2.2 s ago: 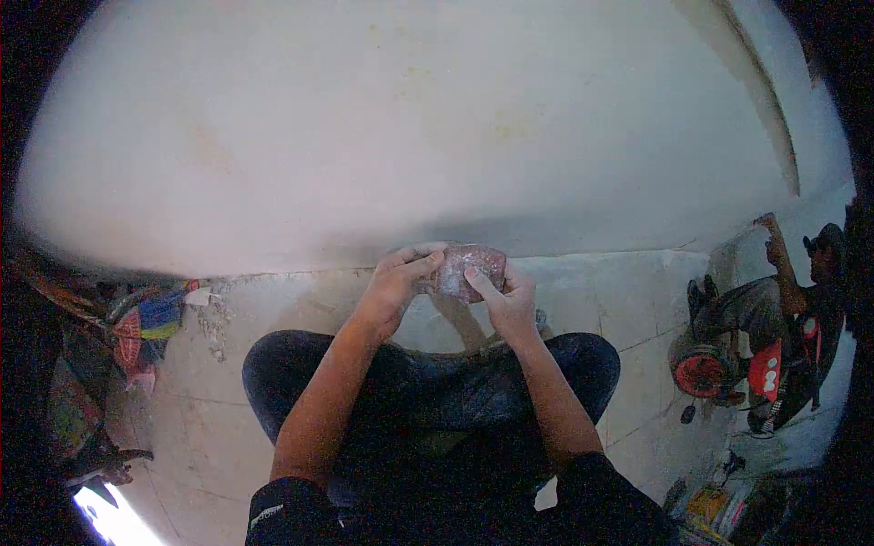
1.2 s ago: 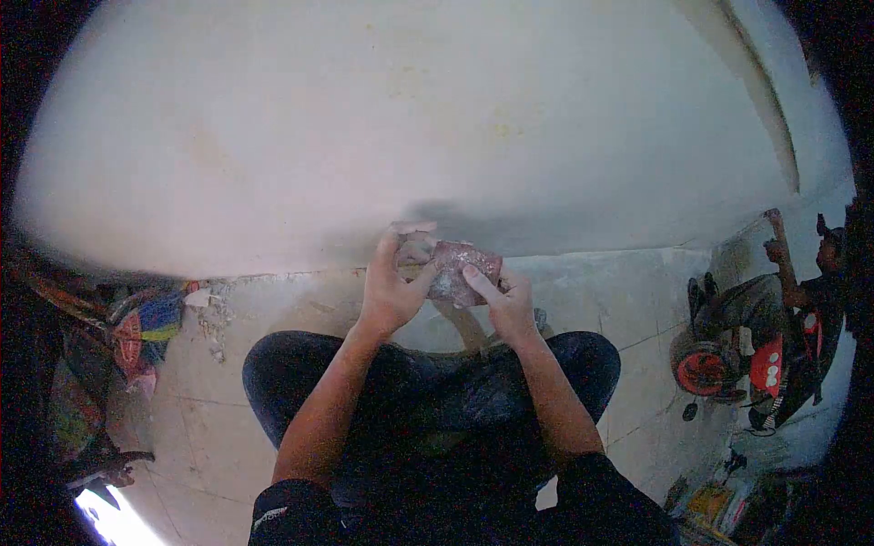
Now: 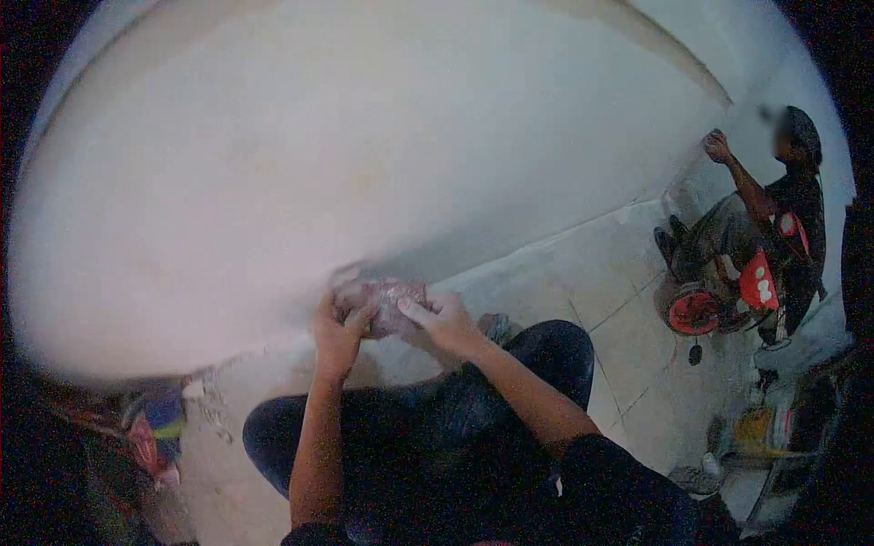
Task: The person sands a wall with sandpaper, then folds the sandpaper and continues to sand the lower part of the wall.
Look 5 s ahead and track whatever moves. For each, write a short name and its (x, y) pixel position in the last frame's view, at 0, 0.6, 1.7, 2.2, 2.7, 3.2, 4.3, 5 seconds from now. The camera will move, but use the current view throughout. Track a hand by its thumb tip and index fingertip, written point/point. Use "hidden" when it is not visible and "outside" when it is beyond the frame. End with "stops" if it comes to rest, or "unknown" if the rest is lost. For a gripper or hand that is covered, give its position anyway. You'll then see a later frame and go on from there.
small folded sandpaper piece: (352, 296) (356, 302) (356, 298) (352, 309) (351, 316) (357, 314) stops
left hand: (374, 301)/(357, 269) (380, 302)/(363, 276) (378, 301)/(361, 276) (377, 304)/(363, 286) (376, 305)/(369, 295) (382, 304)/(374, 295) stops

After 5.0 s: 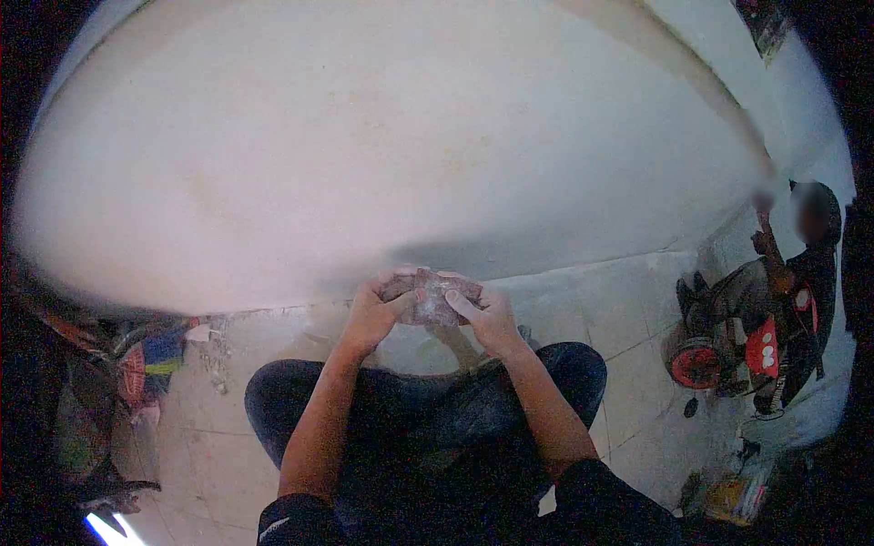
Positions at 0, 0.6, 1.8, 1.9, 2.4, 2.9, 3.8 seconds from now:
reddish-brown sandpaper sheet: (447, 298) (445, 297) (643, 127) (621, 142) (627, 150) (641, 178) (621, 180)
small folded sandpaper piece: (400, 288) (397, 293) (404, 345) (404, 343) (411, 345) (404, 346) (418, 348)
left hand: (420, 289)/(421, 273) (416, 290)/(419, 270) (423, 348)/(416, 336) (419, 347)/(414, 335) (422, 346)/(416, 337) (419, 349)/(414, 340) (434, 352)/(425, 337)
right hand: (449, 291)/(441, 279) (451, 290)/(441, 276) (616, 135)/(647, 97) (595, 165)/(623, 113) (610, 165)/(630, 129) (624, 187)/(646, 157) (596, 189)/(618, 162)

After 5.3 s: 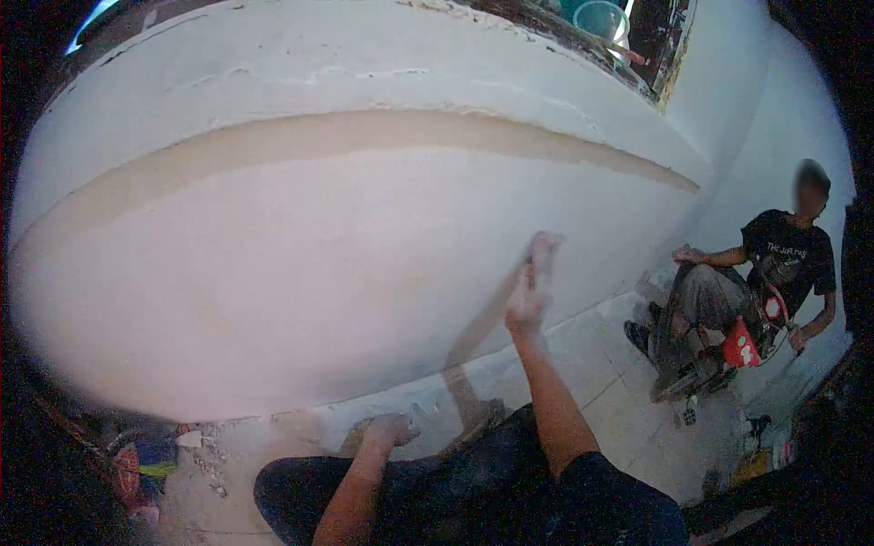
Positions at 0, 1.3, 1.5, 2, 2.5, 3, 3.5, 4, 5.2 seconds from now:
reddish-brown sandpaper sheet: (545, 250) (571, 199) (605, 195) (593, 203) (570, 220) (577, 216) (581, 214) (566, 219) (515, 255)
small folded sandpaper piece: (406, 430) (419, 412) (420, 410) (418, 407) (397, 421) (397, 421) (397, 421) (393, 433) (398, 430)
left hand: (417, 430)/(406, 421) (435, 410)/(423, 401) (434, 412)/(423, 403) (429, 409)/(418, 400) (410, 428)/(402, 421) (411, 423)/(403, 417) (408, 421)/(400, 416) (405, 429)/(400, 422) (416, 429)/(403, 426)
right hand: (527, 265)/(540, 235) (551, 219)/(561, 185) (587, 201)/(606, 179) (572, 214)/(589, 187) (556, 239)/(566, 210) (564, 233)/(573, 203) (570, 226)/(576, 205) (549, 235)/(559, 211) (502, 277)/(509, 251)

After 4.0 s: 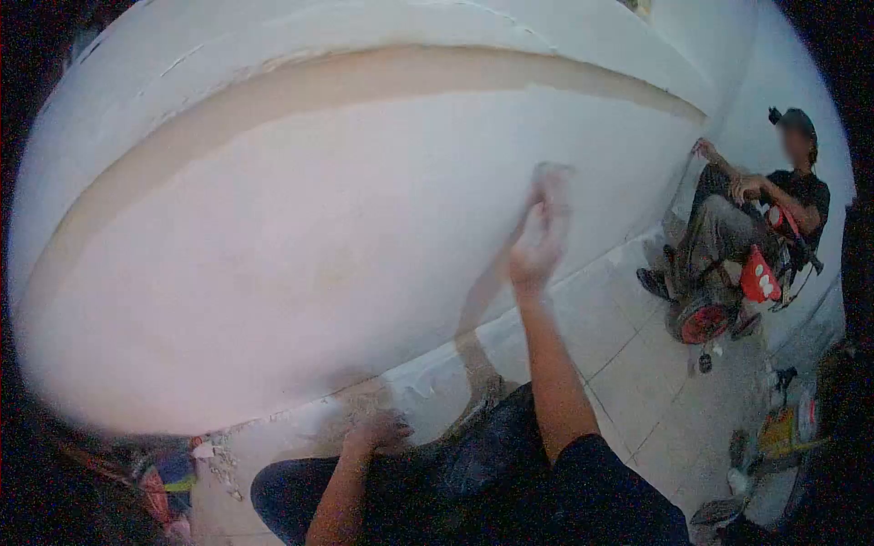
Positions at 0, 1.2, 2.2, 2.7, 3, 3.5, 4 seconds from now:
reddish-brown sandpaper sheet: (553, 183) (490, 237) (500, 234) (516, 223) (458, 284) (412, 397) (410, 395)
left hand: (407, 428)/(402, 420) (416, 428)/(403, 424) (405, 424)/(396, 417) (405, 442)/(398, 433) (399, 434)/(396, 427) (373, 415)/(368, 409) (372, 418)/(365, 413)
right hand: (533, 206)/(542, 173) (477, 266)/(481, 233) (484, 253)/(496, 226) (485, 253)/(497, 225) (459, 302)/(464, 270) (426, 416)/(409, 403) (420, 412)/(409, 396)

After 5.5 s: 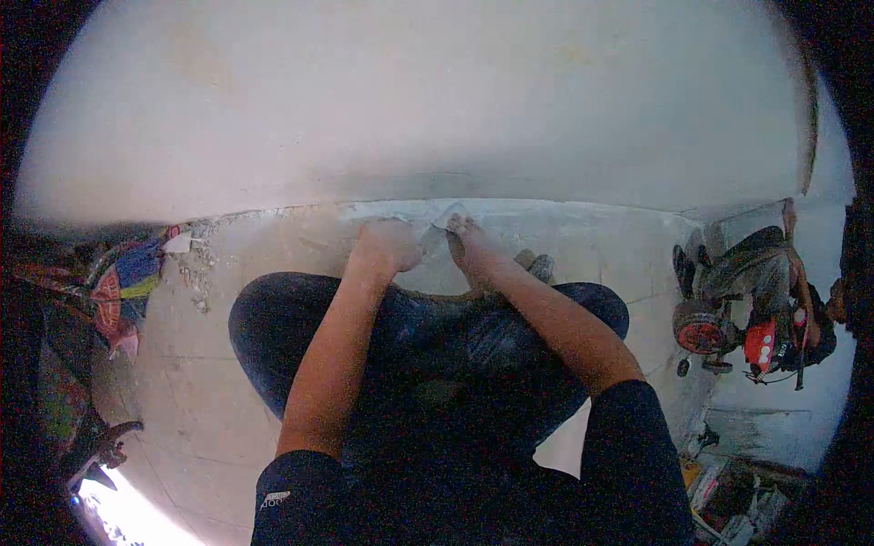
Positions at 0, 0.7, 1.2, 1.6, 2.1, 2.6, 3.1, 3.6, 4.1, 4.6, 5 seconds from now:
reddish-brown sandpaper sheet: (449, 221) (418, 270) (415, 250) (412, 246) (408, 243) (410, 224) (403, 235) (417, 259) (435, 249) (408, 230) (399, 238)
left hand: (413, 244)/(403, 233) (427, 249)/(404, 234) (405, 232)/(387, 221) (400, 227)/(383, 217) (395, 226)/(381, 213) (370, 209)/(350, 204) (376, 206)/(357, 201) (381, 211)/(362, 200) stops
right hand: (452, 243)/(447, 225) (423, 270)/(407, 258) (410, 259)/(398, 251) (405, 257)/(398, 241) (407, 252)/(399, 235) (409, 240)/(401, 226) (404, 246)/(388, 234) (436, 267)/(421, 255) (451, 262)/(436, 248) (419, 238)/(408, 217) (421, 253)/(402, 237)

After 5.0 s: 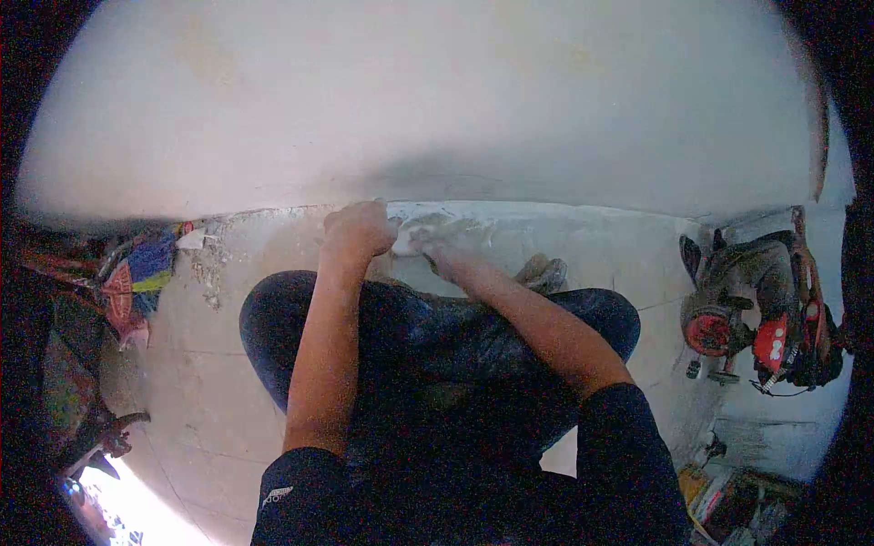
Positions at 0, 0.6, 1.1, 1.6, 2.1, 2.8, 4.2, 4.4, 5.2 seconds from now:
reddish-brown sandpaper sheet: (411, 242) (434, 228) (436, 245) (465, 256) (481, 224) (468, 242) (508, 215) (491, 214) (480, 213)
left hand: (397, 216)/(378, 208) (399, 214)/(380, 208) (403, 211)/(383, 206) (414, 218)/(389, 211) (409, 214)/(386, 213) (407, 220)/(387, 215) (415, 220)/(397, 212) stops
right hand: (432, 257)/(414, 240) (453, 253)/(440, 236) (461, 258)/(449, 239) (487, 259)/(469, 242) (492, 238)/(482, 219) (490, 249)/(473, 232) (504, 223)/(512, 211) (490, 221)/(497, 210) (481, 215)/(489, 203)

